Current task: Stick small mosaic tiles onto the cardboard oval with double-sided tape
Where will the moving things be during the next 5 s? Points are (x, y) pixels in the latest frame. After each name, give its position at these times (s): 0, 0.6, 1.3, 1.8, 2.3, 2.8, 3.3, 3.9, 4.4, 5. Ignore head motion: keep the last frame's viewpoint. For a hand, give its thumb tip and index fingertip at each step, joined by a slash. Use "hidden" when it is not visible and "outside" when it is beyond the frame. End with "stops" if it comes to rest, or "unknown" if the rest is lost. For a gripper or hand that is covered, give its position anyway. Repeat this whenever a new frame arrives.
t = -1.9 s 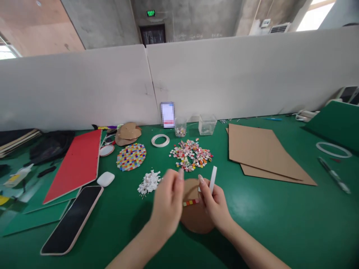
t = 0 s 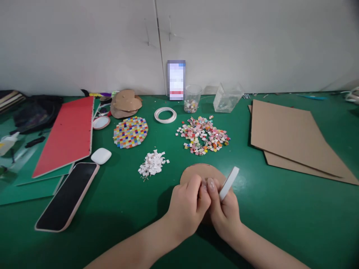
left hand: (202, 185)/(200, 197) (205, 185)/(204, 198) (203, 184)/(202, 198) (204, 183)/(206, 199) (205, 183)/(205, 199) (205, 184)/(206, 196) (203, 184)/(203, 196) (202, 179)/(201, 194) (207, 179)/(205, 194) (208, 180)/(202, 197)
right hand: (205, 184)/(206, 201) (208, 182)/(208, 200) (209, 185)/(208, 201) (210, 184)/(208, 200) (212, 183)/(209, 199) (209, 183)/(209, 200) (206, 185)/(209, 202) (205, 185)/(203, 199) (209, 181)/(201, 190) (211, 183)/(211, 198)

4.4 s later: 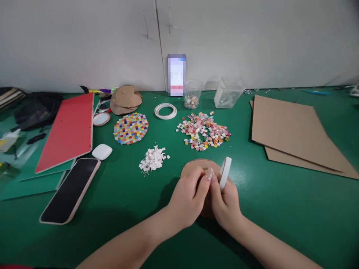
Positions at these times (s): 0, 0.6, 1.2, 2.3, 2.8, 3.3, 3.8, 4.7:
white double-sided tape roll: (225, 174) (233, 177) (232, 174) (232, 173) (228, 171) (223, 163) (218, 163) (217, 164)
left hand: (208, 174)/(205, 188) (208, 174)/(202, 190) (211, 174)/(211, 189) (207, 171)/(213, 182) (208, 172)/(213, 185) (201, 167)/(200, 175) (201, 170)/(199, 177) (199, 171)/(200, 178)
right hand: (210, 175)/(202, 184) (211, 177)/(211, 192) (212, 174)/(210, 187) (213, 171)/(211, 187) (210, 168)/(206, 183) (204, 163)/(206, 178) (204, 164)/(205, 179) (204, 166)/(205, 184)

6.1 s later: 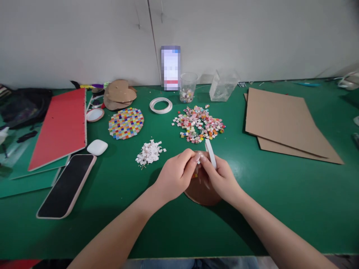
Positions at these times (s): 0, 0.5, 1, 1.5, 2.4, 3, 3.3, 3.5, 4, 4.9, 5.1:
white double-sided tape roll: (210, 155) (209, 158) (209, 158) (229, 147) (228, 147) (229, 146) (230, 145) (230, 146) (229, 146) (208, 157) (207, 155)
left hand: (196, 158)/(195, 167) (193, 161)/(191, 170) (193, 158)/(188, 170) (160, 131)/(160, 145) (161, 131)/(163, 141) (161, 131)/(161, 142) (155, 130)/(158, 151) (163, 132)/(159, 145) (159, 141)/(154, 144) (202, 164)/(200, 173) (200, 164)/(197, 173)
right hand: (200, 157)/(198, 169) (195, 161)/(203, 178) (196, 161)/(202, 178) (225, 144)/(222, 159) (218, 143)/(215, 158) (218, 142)/(218, 158) (219, 141)/(218, 158) (220, 141)/(219, 158) (220, 143)/(221, 162) (200, 162)/(201, 179) (201, 159)/(203, 181)

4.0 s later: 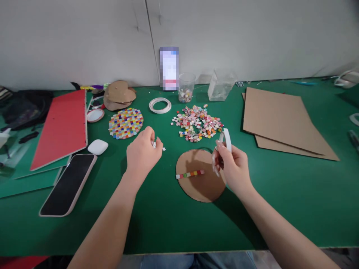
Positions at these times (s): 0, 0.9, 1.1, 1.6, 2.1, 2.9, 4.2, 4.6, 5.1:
white double-sided tape roll: (225, 143) (205, 154) (205, 153) (205, 153) (207, 155) (210, 160) (220, 154) stops
left hand: (158, 140)/(153, 143) (199, 162)/(198, 171) (198, 161)/(195, 170) (195, 161)/(193, 170) (196, 162)/(194, 173) (195, 166)/(192, 178) (176, 139)/(177, 148) (154, 131)/(149, 145) (149, 138)/(144, 147)
right hand: (217, 141)/(218, 159) (197, 159)/(199, 176) (199, 156)/(201, 178) (200, 154)/(201, 173) (200, 157)/(199, 174) (200, 164)/(207, 183) (213, 157)/(209, 174) (214, 156)/(211, 173) (211, 155)/(210, 174)

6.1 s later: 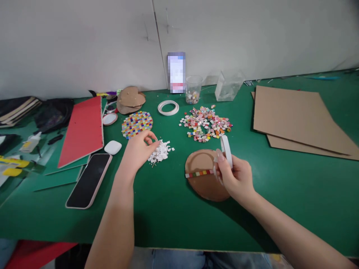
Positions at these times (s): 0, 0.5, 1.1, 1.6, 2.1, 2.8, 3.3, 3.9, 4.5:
white double-sided tape roll: (226, 152) (226, 152) (225, 152) (225, 152) (225, 152) (223, 152) (223, 151) (214, 154) (208, 159)
left hand: (161, 141)/(156, 143) (156, 140)/(159, 136) (158, 143)/(161, 134) (159, 142)/(163, 136) (158, 139)/(164, 134) (183, 143)/(185, 145) (209, 153)/(217, 153) (205, 159)/(207, 160) (191, 146)/(196, 141)
right hand: (216, 155)/(220, 174) (216, 156)/(219, 174) (215, 156)/(218, 174) (216, 157)/(218, 175) (216, 156)/(218, 175) (214, 155)/(214, 173) (214, 152)/(216, 173) (211, 155)/(209, 174) (215, 160)/(208, 184)

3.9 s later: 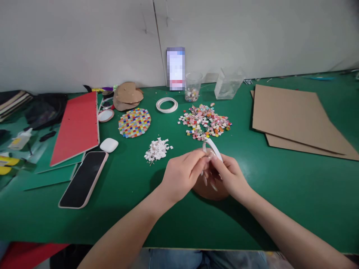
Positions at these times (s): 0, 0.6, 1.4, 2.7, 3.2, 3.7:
white double-sided tape roll: (213, 152) (207, 158) (209, 157) (205, 159) stops
left hand: (204, 157)/(206, 159) (190, 144)/(195, 140) (185, 138)/(182, 141) (199, 147)/(195, 152) (199, 146)/(194, 153) (202, 156)/(196, 152)
right hand: (210, 153)/(208, 172) (215, 158)/(208, 183) (218, 150)/(217, 176) (214, 155)/(214, 176) (214, 154)/(215, 177) (216, 152)/(217, 175)

